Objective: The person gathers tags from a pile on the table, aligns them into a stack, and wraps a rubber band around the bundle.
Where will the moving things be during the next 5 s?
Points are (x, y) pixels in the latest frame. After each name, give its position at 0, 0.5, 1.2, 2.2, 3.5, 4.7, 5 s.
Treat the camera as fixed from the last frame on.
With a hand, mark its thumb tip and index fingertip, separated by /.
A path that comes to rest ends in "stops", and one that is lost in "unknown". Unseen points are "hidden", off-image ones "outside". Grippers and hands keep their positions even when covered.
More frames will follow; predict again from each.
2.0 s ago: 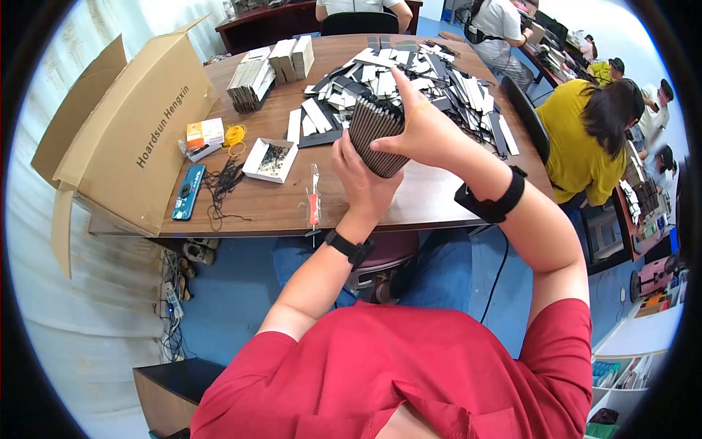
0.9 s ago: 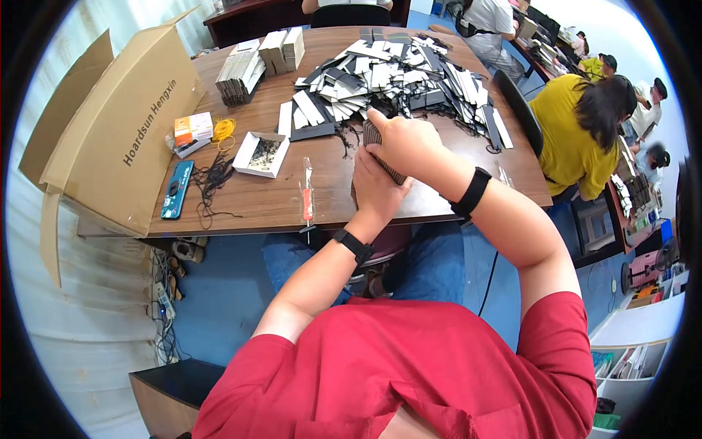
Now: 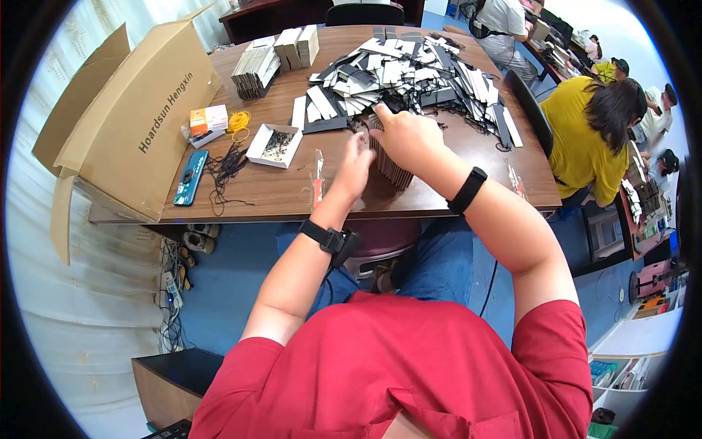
bundle of tags: (389, 162) (391, 163) (389, 164) (394, 138) (372, 125) (386, 150) (392, 161)
yellow rubber band: hidden (384, 123) hidden hidden (456, 137) (407, 143) (397, 144)
left hand: (377, 151)/(365, 134) (379, 131)/(380, 134) (372, 139)/(365, 120) (410, 164)/(368, 117) (394, 137)/(345, 117) (395, 160)/(359, 124) (395, 145)/(389, 145)
right hand: (374, 133)/(387, 119) (381, 133)/(388, 123) (376, 134)/(387, 117) (416, 127)/(431, 116) (439, 139)/(449, 105) (392, 151)/(409, 135) (398, 148)/(407, 136)

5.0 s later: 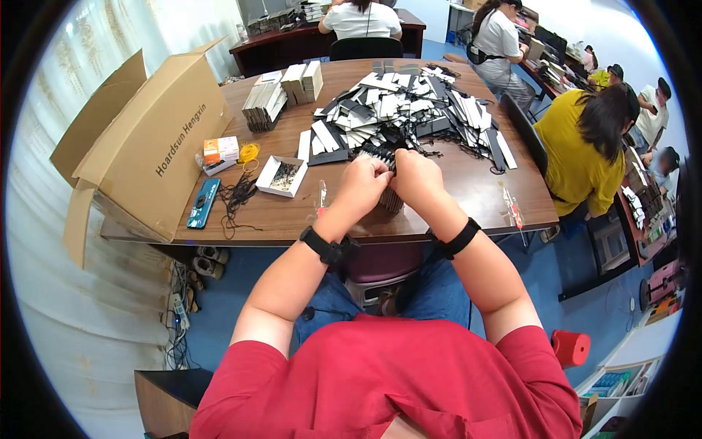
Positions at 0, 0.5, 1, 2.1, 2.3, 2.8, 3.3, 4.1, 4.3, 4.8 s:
bundle of tags: (387, 189) (378, 180) (382, 181) (399, 189) (389, 198) (393, 194) (251, 74) (261, 87) (260, 84) (255, 91)
yellow rubber band: (392, 173) (370, 151) (377, 179) (397, 191) (397, 192) (396, 194) hidden hidden hidden hidden
left hand: (389, 174)/(384, 175) (360, 140)/(357, 148) (353, 151)/(361, 152) (397, 215)/(378, 168) (399, 219)/(378, 177) (385, 223)/(373, 178) (261, 85)/(237, 75) (267, 91)/(248, 83) (276, 93)/(255, 81) (372, 141)/(379, 123)
right hand: (393, 177)/(401, 166) (385, 184)/(398, 166) (386, 177)/(399, 161) (405, 143)/(395, 145) (382, 175)/(395, 148) (408, 145)/(398, 151) (423, 202)/(427, 178) (423, 201)/(426, 176) (424, 202)/(427, 177) (423, 211)/(427, 181)

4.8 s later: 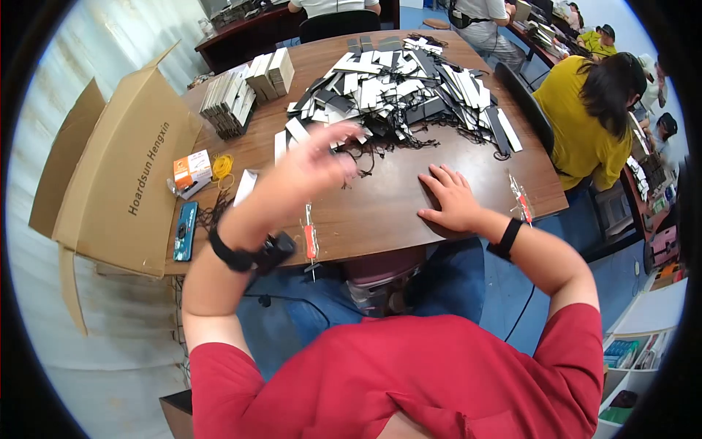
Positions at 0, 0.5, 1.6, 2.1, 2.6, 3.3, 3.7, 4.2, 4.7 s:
black and white tag with string: (305, 164) (302, 166) (380, 173) (383, 202) (360, 182) (346, 184) (376, 223) (386, 219) (391, 224)
left hand: (354, 168)/(361, 135) (368, 243)/(358, 226) (370, 191)/(377, 179) (355, 207)/(373, 184) (361, 191)/(368, 190) (348, 190)/(357, 193) (367, 248)/(359, 210) (371, 223)/(377, 217) (374, 230)/(383, 219)
right hand: (423, 215)/(425, 179) (316, 167)/(318, 160) (380, 199)/(378, 200) (409, 198)/(397, 193) (376, 253)/(375, 249) (363, 234)/(364, 186) (396, 220)/(391, 219) (480, 159)/(484, 165) (517, 135)/(512, 140)

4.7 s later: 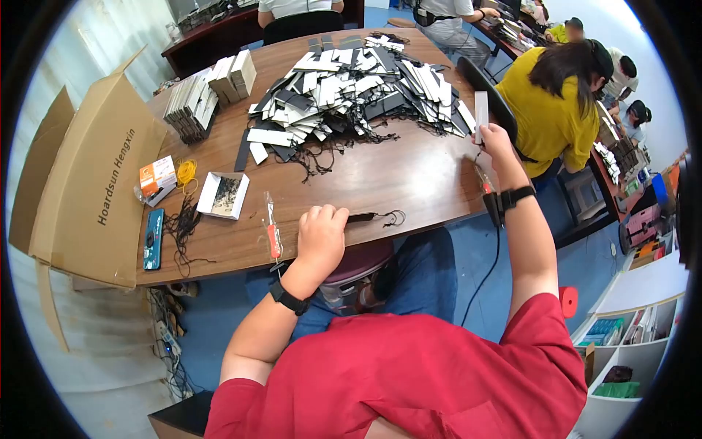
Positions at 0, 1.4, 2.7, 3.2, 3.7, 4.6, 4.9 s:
black and white tag with string: (482, 115) (348, 204) hidden hidden hidden hidden hidden
black and white tag with string: hidden hidden hidden (390, 147) (227, 108) (375, 173) (372, 186)
left hand: (337, 226)/(345, 214) (336, 224)/(335, 213) (338, 223)/(336, 202) stops
right hand: (479, 125)/(474, 130) (359, 207)/(360, 198) (363, 166)/(368, 165) (404, 160)/(396, 155) (249, 123)/(240, 124) (395, 198)/(396, 193) (391, 197)/(389, 186)

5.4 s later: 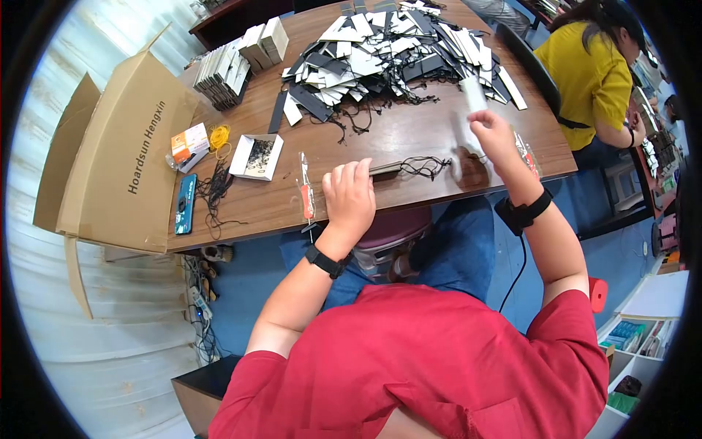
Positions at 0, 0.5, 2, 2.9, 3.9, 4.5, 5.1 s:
black and white tag with string: (475, 99) (373, 153) hidden hidden hidden hidden hidden
black and white tag with string: hidden hidden hidden hidden (360, 63) (376, 162) hidden
right hand: (469, 124)/(467, 119) (393, 149)/(386, 142) (382, 168)/(381, 165) (384, 152)/(390, 151) (366, 99)/(379, 95) (393, 159)/(395, 153) (356, 49)/(358, 44)

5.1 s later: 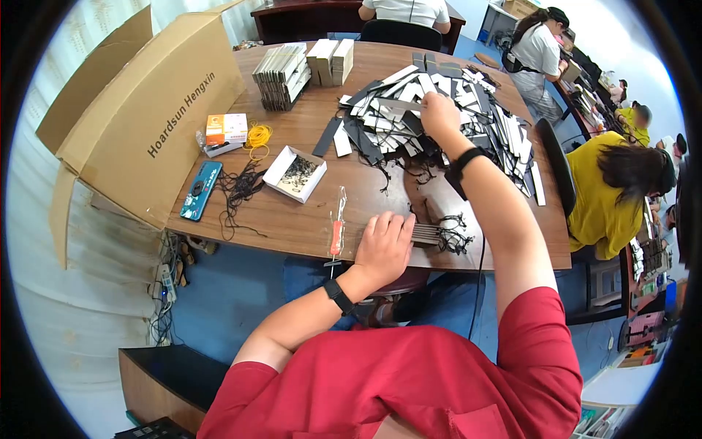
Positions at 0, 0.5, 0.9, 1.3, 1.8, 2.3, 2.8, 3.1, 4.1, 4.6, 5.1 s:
stack of tags with strings: (420, 234) (420, 233) (419, 232) (420, 232) (419, 234) (420, 236) (421, 235) (422, 238) (422, 244) stops
black and white tag with string: hidden hidden hidden hidden hidden hidden (425, 167) (426, 170) (411, 214) hidden hidden
black and white tag with string: hidden hidden hidden hidden hidden hidden (403, 178) (401, 181) (401, 181) (395, 180) (399, 212)
left hand: (408, 246)/(413, 216) (408, 246)/(410, 220) (408, 246)/(411, 216) (409, 245)/(410, 217) (410, 250)/(411, 217) (412, 251)/(411, 219) (411, 252)/(410, 221) (409, 250)/(413, 219) (405, 258)/(415, 229) (400, 260)/(414, 232) (398, 262)/(413, 233)
right hand: (424, 107)/(426, 102) (416, 176)/(420, 172) (443, 163)/(443, 160) (426, 209)/(420, 209) (419, 158)/(421, 153) (429, 119)/(429, 117) (420, 214)/(417, 211) (423, 222)/(421, 218) (425, 223)/(423, 216) (407, 190)/(418, 176) (422, 224)/(421, 223)

